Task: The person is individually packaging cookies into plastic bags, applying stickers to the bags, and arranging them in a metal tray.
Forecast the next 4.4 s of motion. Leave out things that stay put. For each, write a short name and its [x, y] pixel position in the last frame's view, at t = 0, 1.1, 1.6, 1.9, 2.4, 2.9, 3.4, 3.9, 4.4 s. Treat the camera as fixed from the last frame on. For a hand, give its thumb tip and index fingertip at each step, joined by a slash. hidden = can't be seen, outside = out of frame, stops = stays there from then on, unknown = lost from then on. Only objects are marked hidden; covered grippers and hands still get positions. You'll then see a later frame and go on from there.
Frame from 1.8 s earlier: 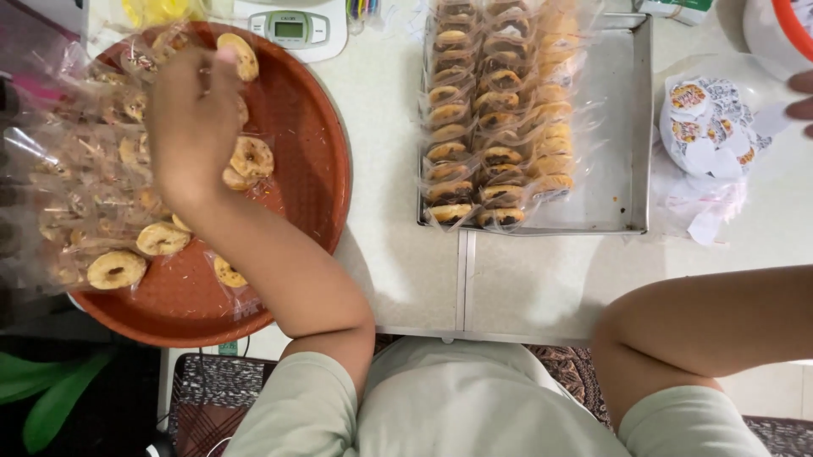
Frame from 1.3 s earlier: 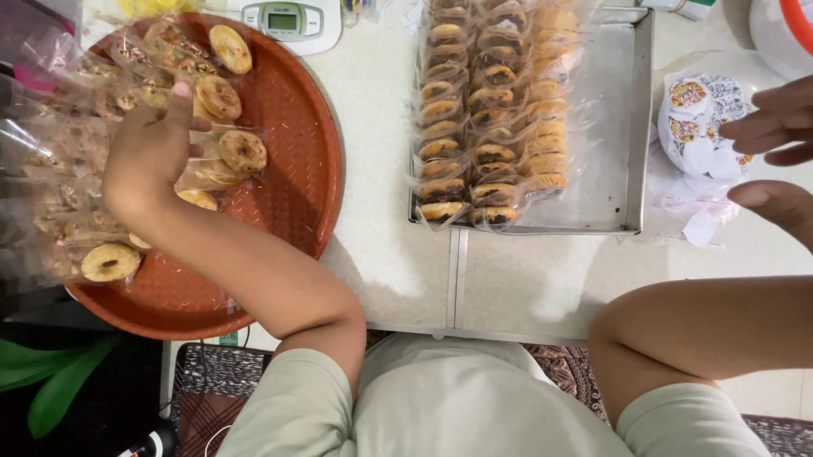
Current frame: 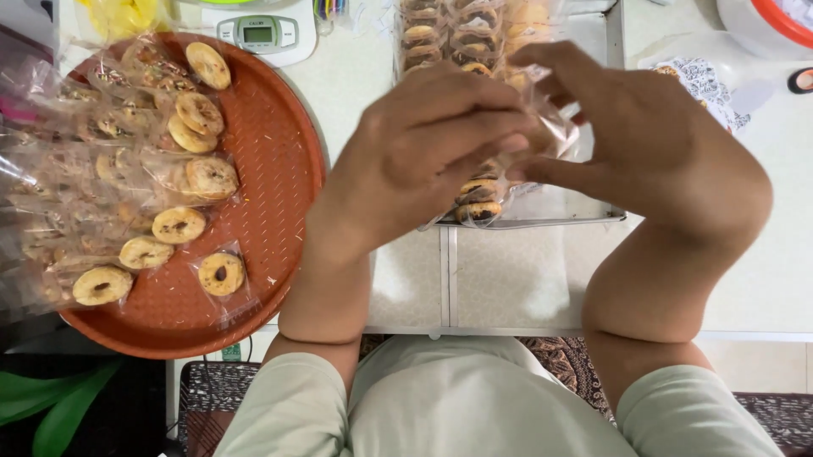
bagged ring cookie: [539, 131] [467, 115] [465, 112] [461, 111] [455, 111] [456, 112] [451, 110] [452, 112] [478, 117]
left hand: [518, 137]/[528, 125] [491, 139]/[423, 135] [488, 136]/[423, 137] [485, 134]/[420, 136] [481, 132]/[414, 135] [479, 136]/[418, 139] [476, 131]/[423, 137] [477, 132]/[420, 137] [497, 145]/[464, 139]
right hand: [512, 173]/[520, 68] [751, 68]/[746, 68] [731, 83]/[725, 75] [736, 84]/[733, 79] [751, 87]/[769, 74] [707, 79]/[708, 73] [722, 65]/[725, 63] [714, 93]/[714, 84] unknown

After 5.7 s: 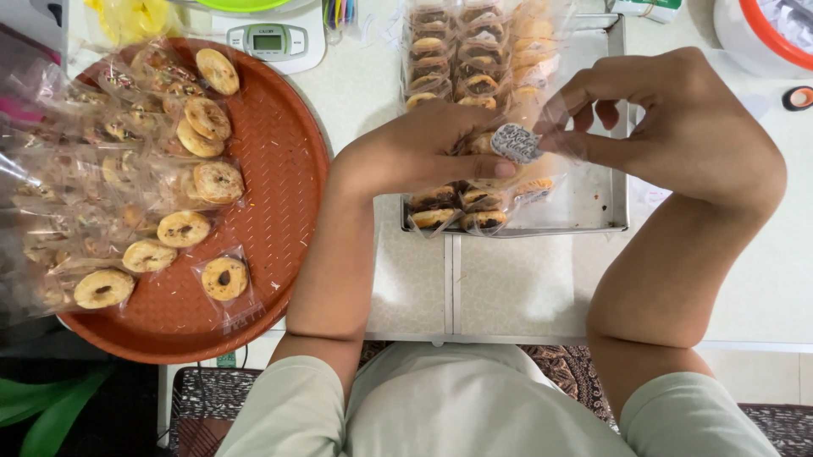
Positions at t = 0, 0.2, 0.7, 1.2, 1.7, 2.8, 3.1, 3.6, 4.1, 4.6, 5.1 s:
bagged ring cookie: [500, 143] [500, 143] [503, 145] [499, 143] [513, 140] [523, 148] [511, 144] [501, 170] [501, 175] [497, 181] [496, 151]
black-and-white label sticker: [516, 142] [514, 143] [512, 145] [499, 154] [509, 161] [522, 165] [508, 158] [495, 180] [496, 187] [492, 195] [493, 165]
left hand: [513, 173]/[469, 162] [516, 170]/[477, 164] [512, 160]/[486, 147] [509, 185]/[499, 144] [508, 152]/[468, 157] [516, 121]/[479, 159] [504, 111]/[461, 147] [511, 136]/[458, 161] [514, 143]/[458, 165] [516, 148]/[467, 173] [499, 115]/[457, 150]
right hand: [548, 137]/[549, 123] [543, 135]/[548, 120] [543, 149]/[541, 116] [530, 137]/[536, 118] [571, 115]/[574, 103] [506, 97]/[513, 85] [574, 9]/[576, 31] [539, 119]/[530, 98] [520, 124]/[518, 123] [518, 127]/[507, 116] [596, 41]/[562, 61]

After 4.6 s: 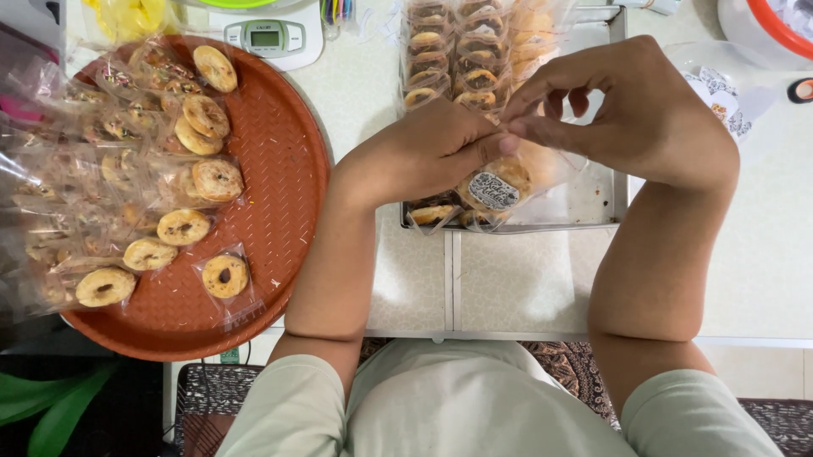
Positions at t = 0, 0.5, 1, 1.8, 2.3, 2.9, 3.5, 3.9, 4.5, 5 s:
bagged ring cookie: [498, 178] [497, 147] [513, 118] [508, 132] [526, 147] [520, 153] [520, 158] [519, 133] [499, 140] [492, 124]
black-and-white label sticker: [493, 192] [494, 161] [511, 136] [507, 146] [525, 162] [518, 167] [515, 174] [515, 152] [497, 156] [489, 139]
left hand: [517, 144]/[468, 170] [499, 110]/[457, 146] [497, 101]/[470, 143] [494, 103]/[464, 144] [508, 114]/[474, 152] [508, 116]/[474, 153] [511, 124]/[467, 155] [520, 121]/[477, 143] [487, 88]/[486, 111] [475, 59]/[485, 100]
right hand: [519, 123]/[508, 112] [599, 33]/[565, 55] [541, 69]/[567, 67] [581, 37]/[609, 11] [533, 68]/[565, 56] [582, 19]/[599, 30] outside [505, 103]/[520, 91] [537, 70]/[573, 84] outside/[628, 18]

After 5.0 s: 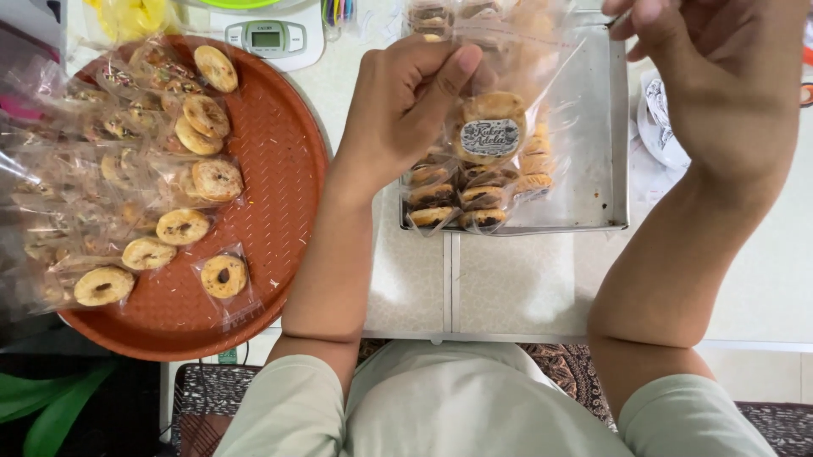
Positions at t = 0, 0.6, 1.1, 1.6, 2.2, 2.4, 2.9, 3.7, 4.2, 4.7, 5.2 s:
bagged ring cookie: [492, 122] [499, 125] [505, 131] [496, 132] [494, 106] [510, 112] [625, 156] [539, 203] stops
bagged ring cookie: [206, 114] [206, 114] [206, 114] [206, 114] [206, 114] [206, 114] [206, 114] [206, 114] [205, 114] [204, 114] [286, 88]
black-and-white label sticker: [489, 137] [502, 140] [503, 147] [494, 146] [497, 121] [512, 132] hidden hidden hidden hidden hidden
left hand: [475, 56]/[485, 98] [491, 66]/[487, 109] [503, 81]/[477, 120] [490, 71]/[493, 103] [470, 53]/[483, 86] [492, 64]/[499, 97] [428, 59]/[433, 75] [415, 63]/[404, 93] [197, 110]/[227, 96] [192, 112]/[195, 143] [259, 52]/[274, 70]
right hand: outside/[628, 17] [553, 53]/[568, 46] [508, 96]/[521, 80] [535, 99]/[568, 84] [588, 47]/[591, 23] [511, 112]/[517, 60] [671, 140]/[675, 136] [598, 205]/[595, 178] [647, 195]/[630, 121] [651, 197]/[648, 113] [622, 179]/[622, 94]

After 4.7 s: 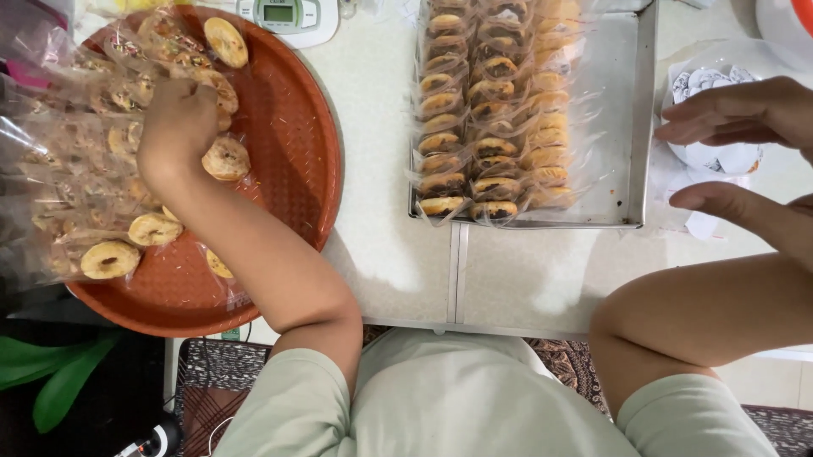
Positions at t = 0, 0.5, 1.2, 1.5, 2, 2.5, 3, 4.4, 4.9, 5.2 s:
bagged ring cookie: [216, 90] [304, 66] [546, 96] [543, 89] [519, 86] [513, 86] [518, 102] [533, 110] [529, 120] [532, 121]
black-and-white label sticker: hidden hidden hidden hidden hidden hidden hidden [545, 112] [532, 126] [530, 123]
left hand: [203, 88]/[206, 120] [275, 27]/[290, 47] [565, 109]/[560, 90] [556, 132]/[531, 61] [545, 114]/[492, 118] [540, 112]/[496, 116] [544, 128]/[508, 128] [545, 149]/[504, 128] [541, 164]/[511, 128] [541, 160]/[512, 127]
right hand: [676, 198]/[680, 110] [648, 179]/[656, 89] [550, 103]/[569, 100] [575, 68]/[579, 83] [734, 101]/[761, 86] [744, 98]/[751, 90] unknown

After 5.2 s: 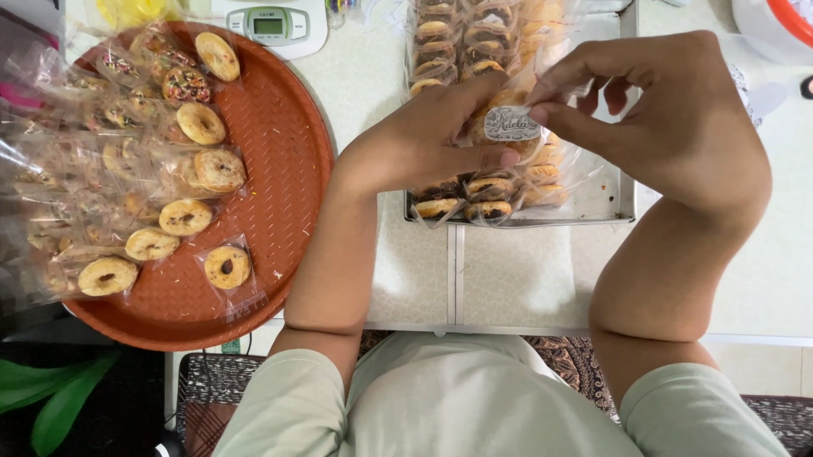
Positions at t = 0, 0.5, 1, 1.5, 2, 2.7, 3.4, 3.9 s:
bagged ring cookie: [511, 121] [512, 115] [523, 132] [514, 127] [522, 114] [562, 82] [529, 109] [525, 98]
black-and-white label sticker: [512, 123] [524, 126] [526, 149] [516, 137] [522, 121] [565, 87] [527, 123] [529, 111]
left hand: [523, 158]/[495, 128] [522, 124]/[478, 130] [527, 143]/[471, 141] [511, 87]/[460, 133] [508, 75]/[473, 122] [521, 126]/[494, 157] [502, 82]/[484, 99] [497, 73]/[489, 85]
right hand: [535, 105]/[537, 102] [535, 103]/[543, 99] [550, 78]/[566, 76] [576, 52]/[585, 36] [547, 95]/[581, 56] [576, 86]/[593, 59] [540, 111]/[556, 50] [549, 62]/[563, 55]

